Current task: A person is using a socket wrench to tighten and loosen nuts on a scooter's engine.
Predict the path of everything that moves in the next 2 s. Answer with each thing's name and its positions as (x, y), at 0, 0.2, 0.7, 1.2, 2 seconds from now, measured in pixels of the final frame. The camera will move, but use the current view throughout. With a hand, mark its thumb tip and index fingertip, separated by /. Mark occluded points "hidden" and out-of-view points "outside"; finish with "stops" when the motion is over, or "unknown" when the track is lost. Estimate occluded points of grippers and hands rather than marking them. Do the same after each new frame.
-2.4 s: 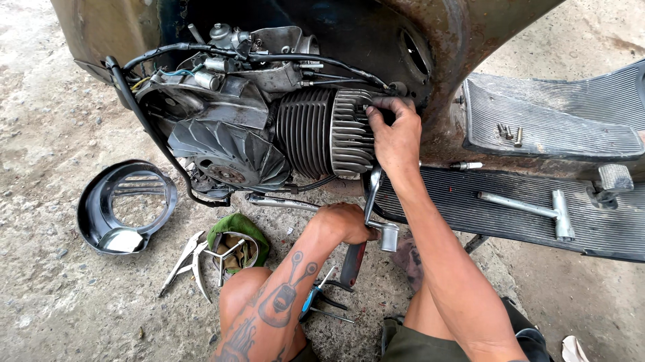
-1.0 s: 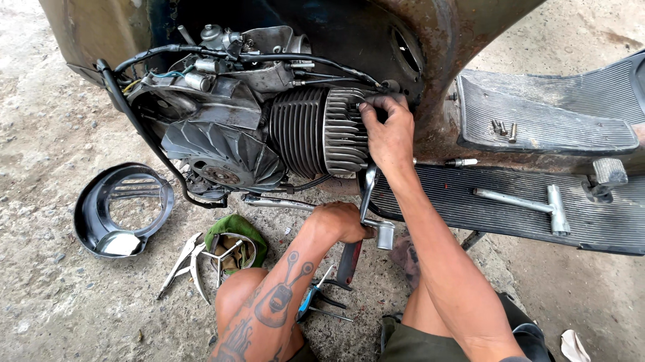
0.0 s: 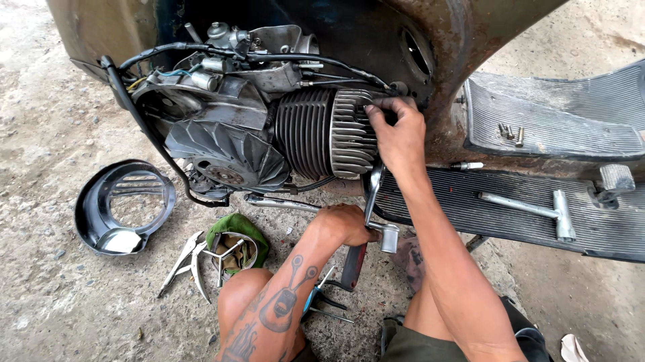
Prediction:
small metal nut: (366, 108) (369, 109) (368, 109) (370, 110) (401, 125)
right hand: (370, 110)/(371, 105) (372, 111)/(374, 105) (373, 111)/(372, 105) (374, 111)/(374, 105) (408, 131)/(402, 121)

